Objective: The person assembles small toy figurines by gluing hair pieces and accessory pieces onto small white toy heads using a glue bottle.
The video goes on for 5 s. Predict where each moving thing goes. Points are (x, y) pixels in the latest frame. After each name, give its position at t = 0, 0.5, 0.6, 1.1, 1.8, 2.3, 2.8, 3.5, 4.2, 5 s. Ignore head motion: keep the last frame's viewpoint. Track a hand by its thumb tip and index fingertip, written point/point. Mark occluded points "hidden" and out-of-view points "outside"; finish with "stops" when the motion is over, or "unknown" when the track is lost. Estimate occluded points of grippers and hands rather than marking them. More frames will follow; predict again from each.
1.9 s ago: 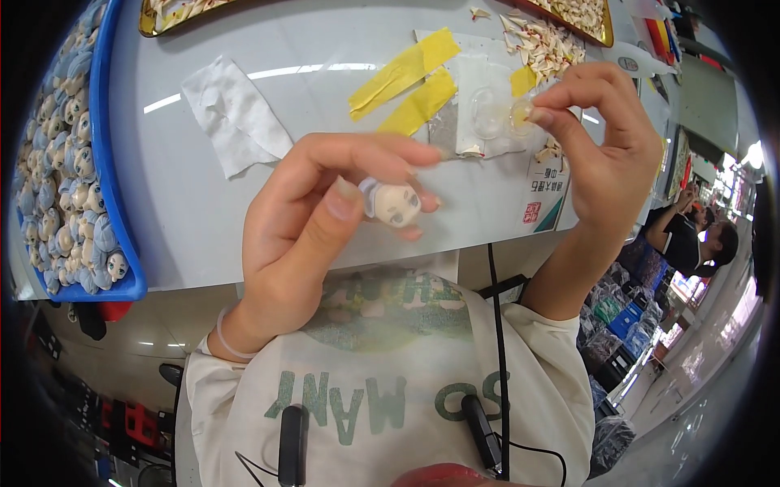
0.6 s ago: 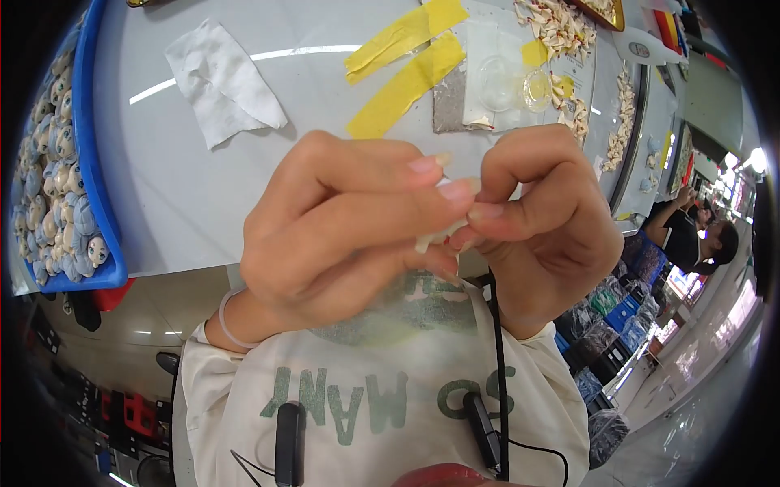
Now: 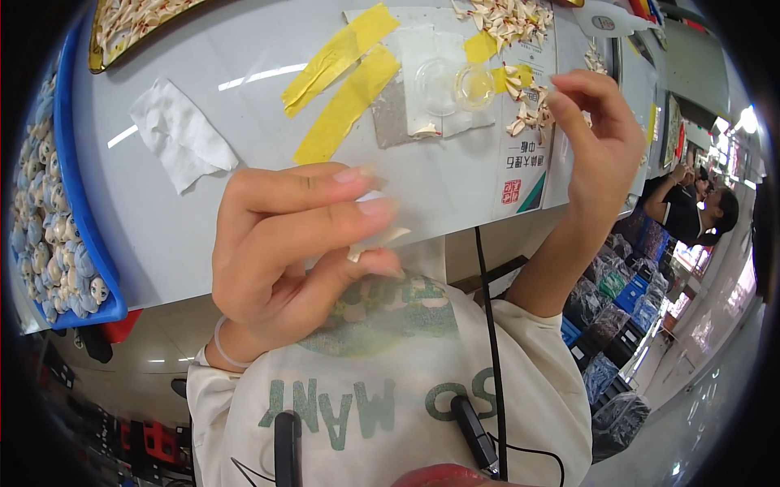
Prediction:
blue-haired toy head: (372, 225) (366, 215) (363, 214) (374, 233) (335, 229) (316, 222) (315, 232) (325, 263) (342, 268) hidden
cream pointed ear piece: (394, 235) (386, 229) (382, 229) (395, 240) (312, 240) (280, 223) hidden hidden hidden hidden
cream pointed ear piece: hidden (520, 59) (549, 58) (526, 69) (480, 92) (487, 107) (407, 232) (370, 251) (372, 261) hidden
left hand: (393, 258)/(373, 210) (389, 250)/(368, 201) (383, 250)/(363, 201) (391, 275)/(378, 211) (367, 292)/(332, 193) (356, 303)/(324, 177) (321, 313)/(307, 171) (336, 346)/(312, 226) (350, 319)/(330, 228) unknown
right hand: (551, 103)/(561, 87) (535, 63)/(537, 54) (553, 59)/(553, 54) (569, 145)/(575, 127) (520, 91)/(525, 77) (506, 101)/(513, 87) (406, 256)/(446, 206) (350, 279)/(392, 243) (371, 260)/(401, 239) (630, 156)/(643, 145)

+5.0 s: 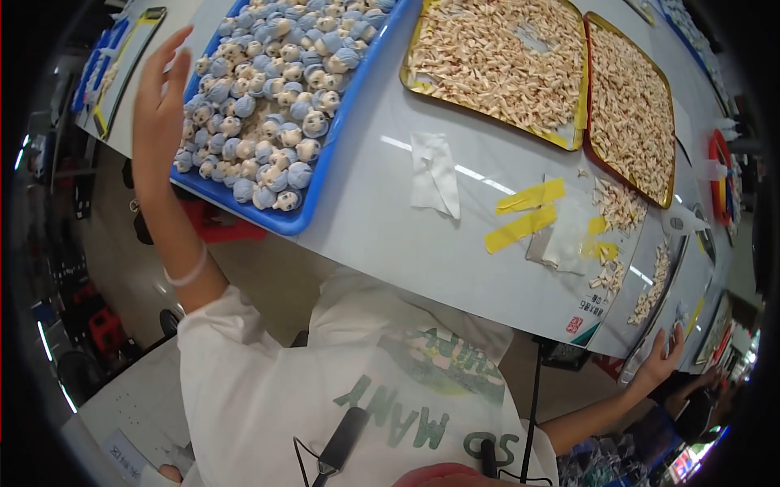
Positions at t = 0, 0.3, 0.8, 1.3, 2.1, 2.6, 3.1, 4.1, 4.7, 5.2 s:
blue-haired toy head: hidden hidden (241, 82) (493, 252) (503, 254) (502, 256) stops
translucent glue bottle: (682, 222) (682, 222) (682, 222) (683, 248) (639, 273) (637, 274) (639, 284) (678, 218) stops
cream pointed ear piece: hidden hidden hidden hidden hidden hidden hidden hidden (648, 294) (599, 247)
left hand: (191, 56)/(194, 35) (252, 65)/(249, 44) (246, 96)/(239, 63) (490, 276)/(489, 235) (506, 278)/(510, 237) (508, 279)/(507, 238) (501, 280)/(510, 241) (499, 277)/(509, 242) (500, 283)/(510, 244) (502, 292)/(507, 249)
right hand: (665, 332)/(679, 325) (662, 324)/(672, 314) (674, 291)/(687, 282) (688, 250)/(691, 232) (638, 273)/(649, 258) (631, 271)/(653, 264) (647, 289)/(649, 267) (664, 243)/(668, 242) (658, 295)/(653, 285) (609, 249)/(614, 241)

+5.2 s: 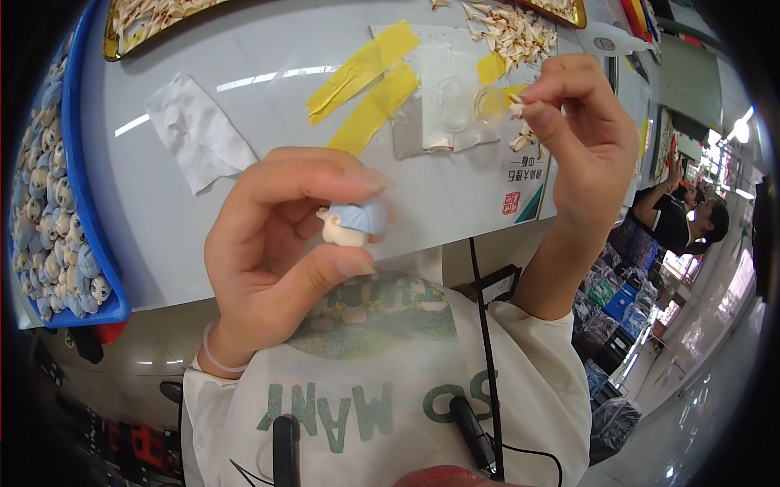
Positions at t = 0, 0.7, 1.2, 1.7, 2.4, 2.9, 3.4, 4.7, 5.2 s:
blue-haired toy head: (353, 223) (389, 226) (406, 238) (388, 225) (389, 221) (394, 228) (393, 216) (381, 216) (395, 238)
cream pointed ear piece: (517, 107) (446, 248) (416, 244) (404, 228) (402, 223) (407, 230) (395, 232) hidden hidden
cream pointed ear piece: hidden hidden hidden hidden hidden hidden (605, 127) (432, 230) (420, 234)
left hand: (375, 280)/(353, 192) (415, 294)/(391, 194) (411, 269)/(396, 220) (404, 261)/(378, 195) (404, 261)/(388, 189) (400, 259)/(391, 194) (420, 272)/(391, 189) (399, 294)/(376, 176) (402, 303)/(385, 200)
right hand: (535, 106)/(539, 92) (460, 254)/(482, 220) (418, 238)/(440, 236) (530, 45)/(528, 31) (573, 42)/(567, 26) (543, 47)/(546, 35) (602, 134)/(607, 118) (439, 252)/(470, 206) (416, 245)/(448, 213)

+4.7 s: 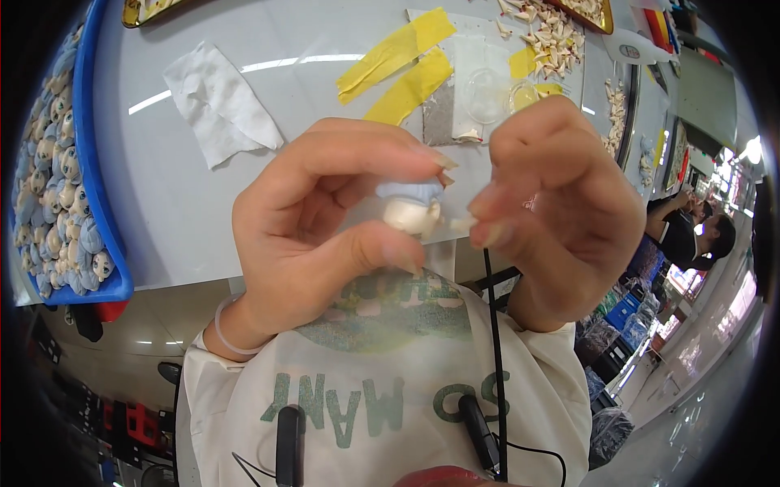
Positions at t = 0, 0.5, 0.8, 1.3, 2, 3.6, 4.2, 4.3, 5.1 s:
blue-haired toy head: (411, 205) (422, 229) (423, 240) (417, 231) (644, 183) hidden hidden hidden hidden
blue-haired toy head: hidden hidden hidden hidden hidden (45, 287) (363, 213) (368, 236) (362, 232)
cream pointed ear piece: (461, 224) (447, 227) (459, 240) (446, 228) hidden hidden hidden hidden hidden
cream pointed ear piece: hidden hidden hidden hidden hidden hidden (594, 153) (601, 154) (594, 116)
left hand: (426, 288)/(406, 163) (424, 298)/(413, 189) (423, 319)/(422, 191) (427, 303)/(419, 191) (412, 252)/(393, 146) unknown
right hand: (466, 247)/(501, 202) (441, 239)/(477, 207) (465, 237)/(498, 203) (456, 226)/(478, 198) (636, 189)/(652, 173) (622, 143)/(624, 133) (602, 161)/(609, 157) (605, 161)/(610, 158) (608, 123)/(618, 108)

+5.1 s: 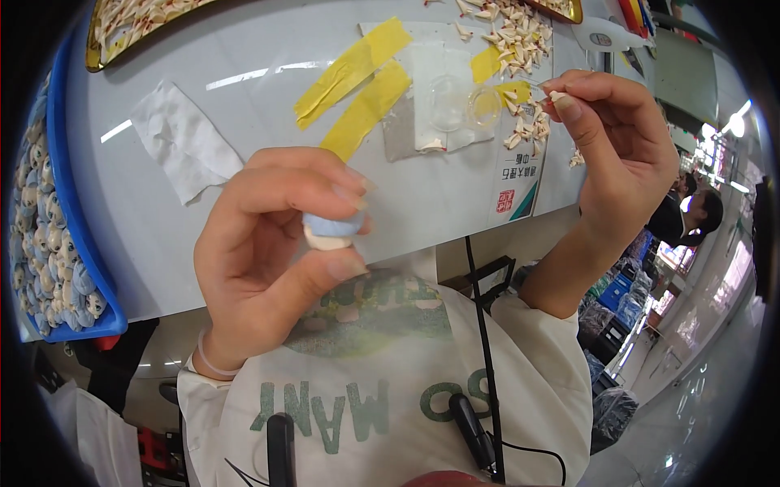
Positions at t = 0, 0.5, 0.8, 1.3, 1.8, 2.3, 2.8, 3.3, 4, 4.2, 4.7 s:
blue-haired toy head: (331, 228) (354, 232) (360, 223) (384, 229) (388, 248) (368, 234) (375, 230) (377, 233) (369, 248) (367, 253) (344, 230)
cream pointed ear piece: (557, 97) (491, 114) (499, 111) (426, 253) (404, 254) (386, 234) (392, 231) (388, 237) (375, 259) (371, 266) (313, 230)
cream pointed ear piece: hidden hidden hidden hidden hidden hidden hidden (603, 180) (583, 150) (575, 139) (551, 110)
left hand: (374, 290)/(327, 192) (386, 291)/(351, 194) (390, 296)/(355, 185) (406, 275)/(385, 190) (394, 266)/(379, 221) (395, 262)/(368, 205) (396, 261)/(373, 199) (396, 272)/(376, 205) unknown
right hand: (571, 103)/(581, 87) (507, 109)/(516, 93) (514, 119)/(530, 105) (422, 271)/(453, 226) (409, 226)/(429, 231) (565, 101)/(591, 78) (554, 47)/(552, 35) (609, 188)/(611, 178) (633, 267)/(635, 248) (627, 259)/(634, 243) (566, 110)/(578, 101)

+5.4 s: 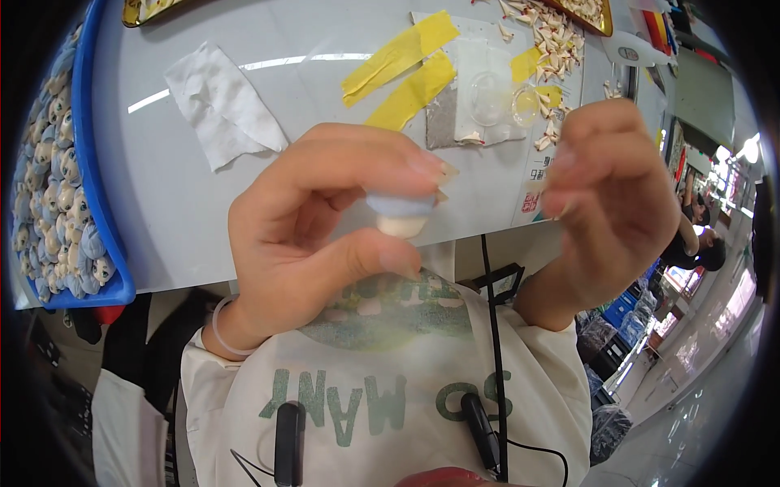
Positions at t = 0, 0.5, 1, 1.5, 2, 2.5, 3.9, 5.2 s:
blue-haired toy head: (401, 212) (405, 230) (411, 214) (478, 239) hidden hidden hidden hidden
blue-haired toy head: hidden hidden hidden hidden hidden hidden (262, 263) (403, 232)
cream pointed ear piece: (536, 186) (433, 230) (445, 215) (504, 239) hidden hidden hidden hidden
cream pointed ear piece: hidden hidden hidden hidden hidden (601, 135) hidden (537, 121)
left hand: (423, 301)/(396, 176) (411, 279)/(392, 194) (420, 296)/(397, 153) (451, 322)/(401, 123) (184, 235)/(129, 126) unknown
right hand: (528, 193)/(554, 163) (416, 254)/(458, 218) (479, 254)/(491, 164) (471, 253)/(502, 191) (633, 189)/(648, 182) (606, 146)/(609, 140) (644, 173)/(651, 164) (553, 114)/(561, 105)

